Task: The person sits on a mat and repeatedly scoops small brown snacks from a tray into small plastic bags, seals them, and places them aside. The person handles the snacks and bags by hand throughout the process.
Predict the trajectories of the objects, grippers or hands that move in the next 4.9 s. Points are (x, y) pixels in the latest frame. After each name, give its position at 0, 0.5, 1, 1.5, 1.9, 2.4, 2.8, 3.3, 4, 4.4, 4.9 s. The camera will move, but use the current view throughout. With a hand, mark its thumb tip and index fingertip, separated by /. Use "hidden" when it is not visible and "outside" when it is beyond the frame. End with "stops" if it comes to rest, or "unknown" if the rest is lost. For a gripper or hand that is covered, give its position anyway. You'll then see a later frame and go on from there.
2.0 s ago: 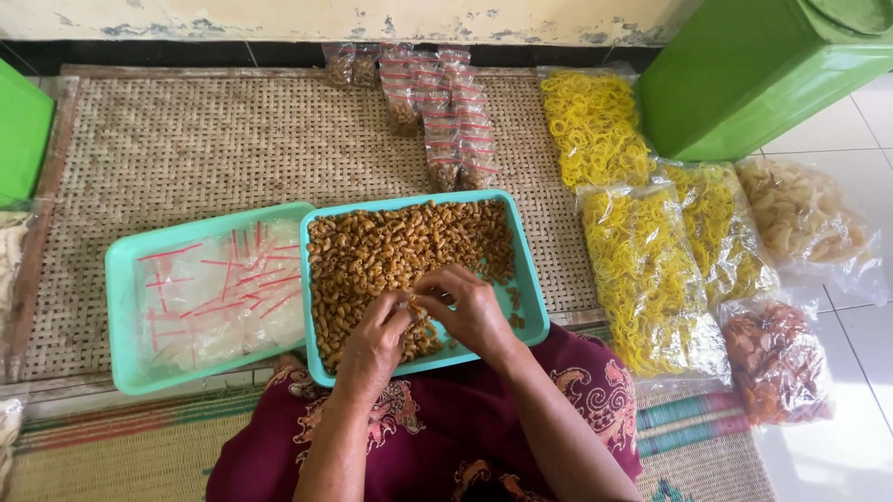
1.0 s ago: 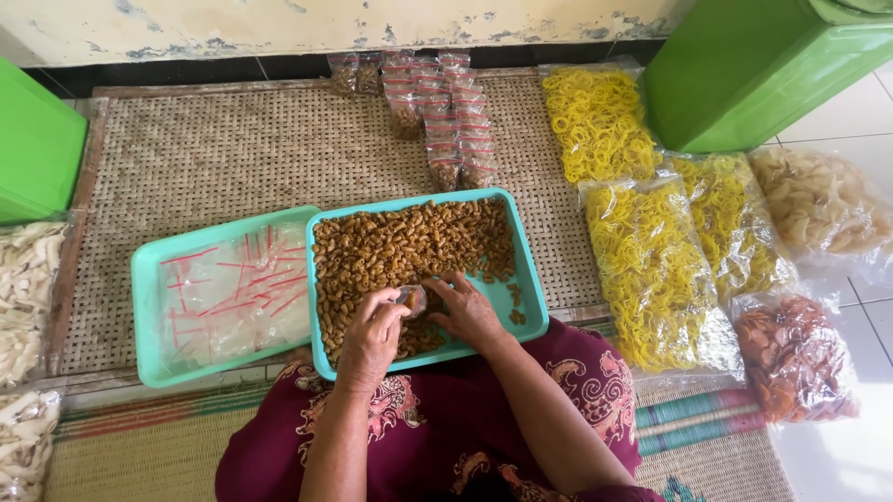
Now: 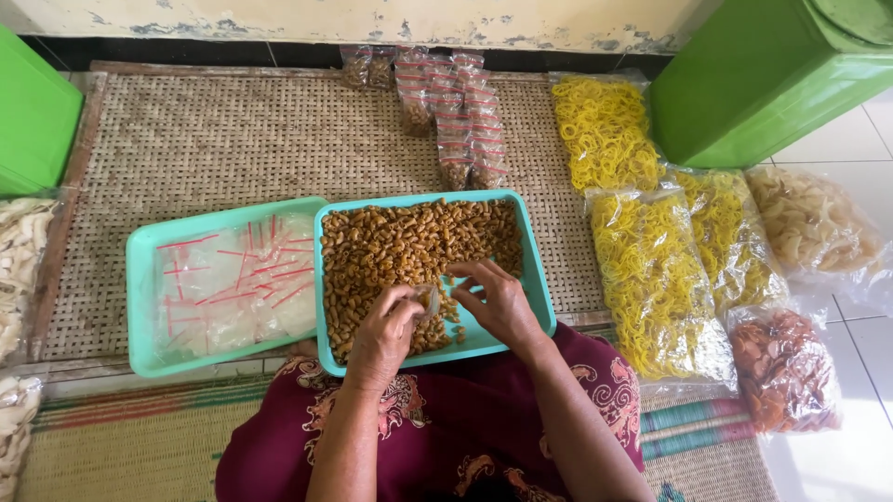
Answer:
left hand: (411, 313)/(417, 316) (408, 311)/(413, 312) (408, 315)/(413, 316) (410, 312)/(416, 316) (406, 308)/(411, 310) (410, 308)/(415, 307) (412, 303)/(422, 297) (422, 310)/(426, 309) stops
right hand: (451, 294)/(449, 270) (440, 324)/(434, 279) (448, 304)/(443, 298) (417, 296)/(413, 284) (464, 331)/(476, 279) (448, 280)/(467, 236) (446, 264)/(442, 248) (446, 279)/(446, 274) (459, 307)/(469, 260) (445, 284)/(447, 242) (450, 277)/(447, 265)

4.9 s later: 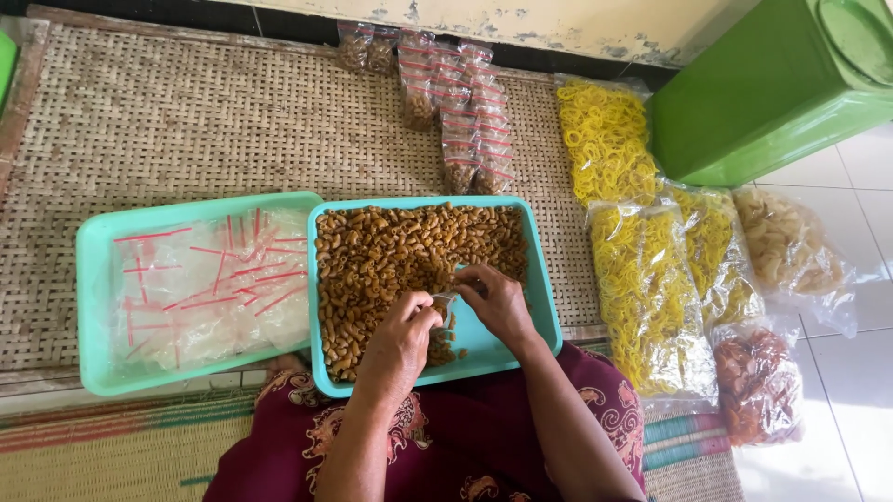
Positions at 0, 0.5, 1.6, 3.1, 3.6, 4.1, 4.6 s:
small clear zip bag with red seal: (441, 308) (440, 308) (450, 307) (447, 313) (444, 314) (447, 315) (458, 303)
left hand: (426, 327)/(435, 328) (425, 327)/(434, 326) (438, 322)/(442, 319) (436, 323)/(441, 329) (437, 331)/(442, 334) (447, 330)/(446, 330) (457, 300)/(457, 293)
right hand: (458, 288)/(456, 275) (446, 309)/(434, 291) (450, 296)/(451, 252) (441, 283)/(438, 253) (457, 287)/(453, 278) (453, 321)/(445, 298) (461, 302)/(468, 289)

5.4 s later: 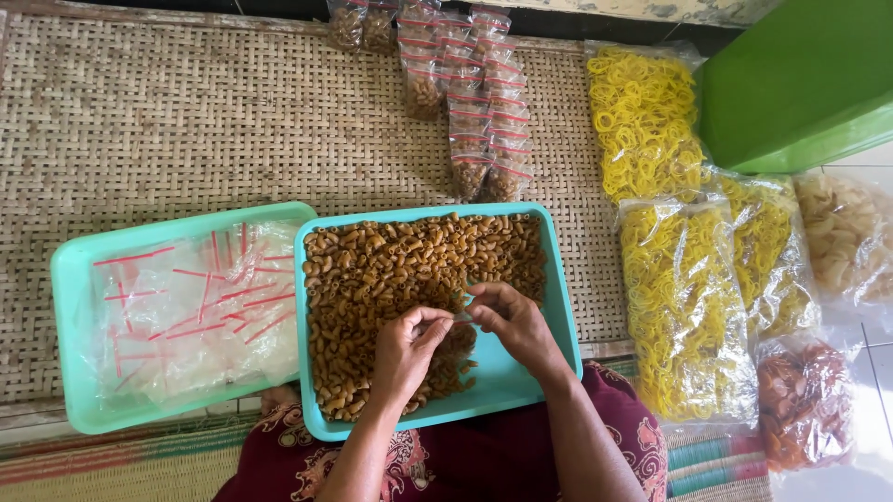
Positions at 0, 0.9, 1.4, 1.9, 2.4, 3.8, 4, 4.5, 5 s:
small clear zip bag with red seal: (456, 332) (455, 338) (451, 342) (452, 338) (457, 334) (427, 102) stops
left hand: (450, 323)/(451, 319) (452, 321)/(452, 320) (439, 315)/(452, 317) (440, 316)/(453, 321) (427, 301)/(444, 301) (458, 313)/(466, 312) (459, 305)/(470, 305) (342, 293)/(353, 265) (283, 308)/(249, 305)
right hand: (471, 310)/(470, 292) (452, 318)/(456, 319) (458, 311)/(455, 318) (461, 327)/(458, 321) (474, 322)/(472, 322) (430, 87)/(429, 73) (442, 145)/(432, 132) (544, 325)/(530, 317) (523, 319)/(512, 310)

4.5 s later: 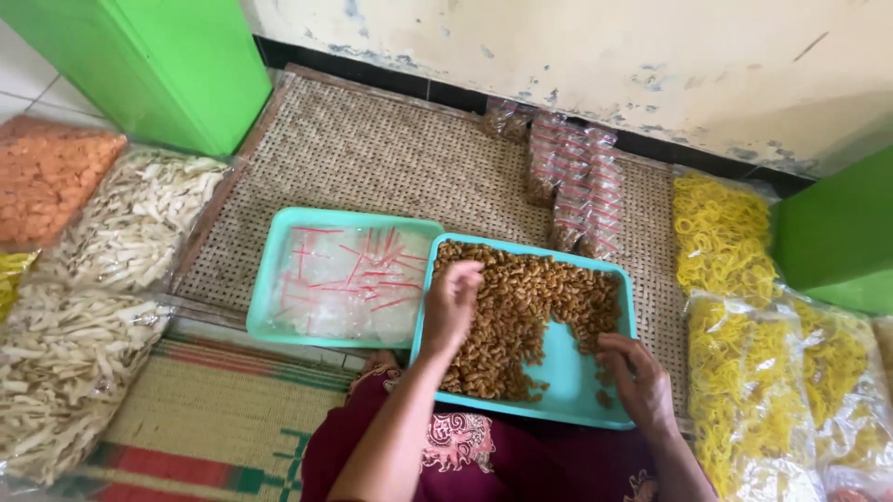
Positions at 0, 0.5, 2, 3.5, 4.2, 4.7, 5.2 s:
small clear zip bag with red seal: hidden hidden (495, 347) (555, 353) (559, 346) (550, 352) (541, 369)
left hand: (474, 272)/(478, 264) (392, 305)/(369, 295) (492, 331)/(489, 325) (547, 380)/(537, 360) (541, 359)/(537, 348) (523, 359)/(512, 360) (529, 381)/(534, 364)
right hand: (611, 353)/(599, 345) (591, 350)/(583, 341) (543, 398)/(539, 385) (570, 361)/(576, 355) (582, 361)/(583, 358) (571, 363)/(574, 361) (551, 375)/(547, 373)

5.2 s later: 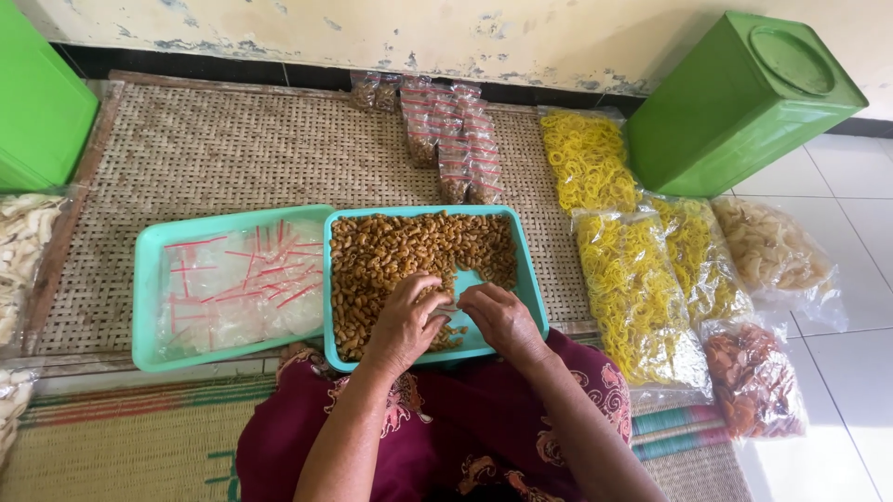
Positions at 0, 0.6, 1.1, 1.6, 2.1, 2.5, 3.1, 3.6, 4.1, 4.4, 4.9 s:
small clear zip bag with red seal: (453, 303) (465, 314) (461, 307) (407, 250) (419, 258) (430, 270) (437, 283) (434, 274) (430, 267) (430, 270) (434, 280)
left hand: (447, 317)/(447, 300) (453, 324)/(452, 329) (445, 313)/(447, 320) (393, 268)/(397, 265) (401, 272)/(412, 268) (415, 286)/(428, 277) (427, 294)/(440, 297) (416, 288)/(428, 283) (414, 282)/(422, 280) (415, 285)/(423, 283) (420, 293)/(437, 292)
right hand: (462, 305)/(459, 305) (471, 303)/(469, 310) (471, 301)/(462, 292) (452, 329)/(464, 284) (432, 311)/(433, 280) (442, 317)/(439, 311) (441, 281)/(435, 270) (458, 344)/(468, 302) (425, 325)/(429, 288) (437, 311)/(435, 304) (438, 273)/(431, 268)

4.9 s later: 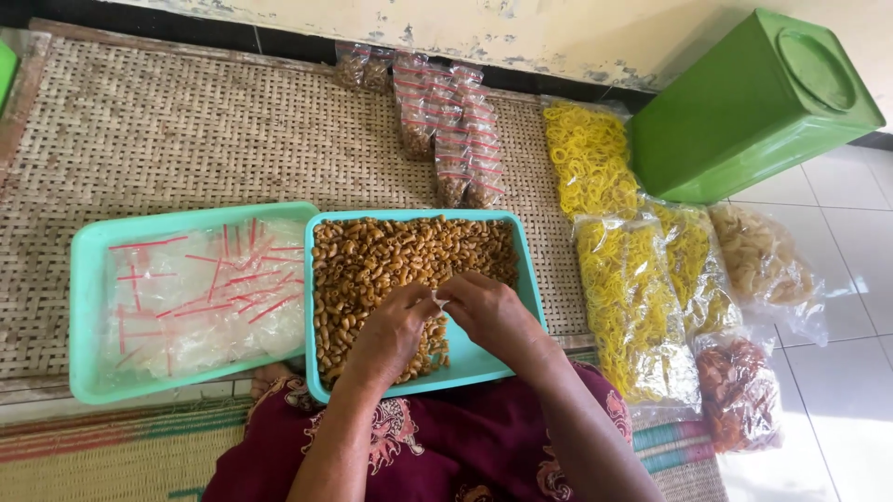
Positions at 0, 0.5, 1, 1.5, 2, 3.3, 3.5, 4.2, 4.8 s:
small clear zip bag with red seal: (437, 301) (434, 288) (433, 285) (440, 297) (440, 298) (451, 312) (456, 310) (456, 306) (452, 293)
left hand: (420, 315)/(440, 315) (414, 304)/(427, 303) (414, 301)/(425, 300) (419, 312)/(430, 313) (423, 312)/(433, 313) (443, 321)/(453, 324) (443, 321)/(453, 326) (436, 316)/(445, 317) (433, 308)/(442, 311)
right hand: (446, 300)/(437, 294) (456, 351)/(464, 305) (424, 344)/(429, 306) (468, 314)/(461, 305) (471, 282)/(462, 257) (468, 301)/(462, 296) (485, 303)/(475, 294) (467, 317)/(460, 285) (472, 292)/(469, 285)

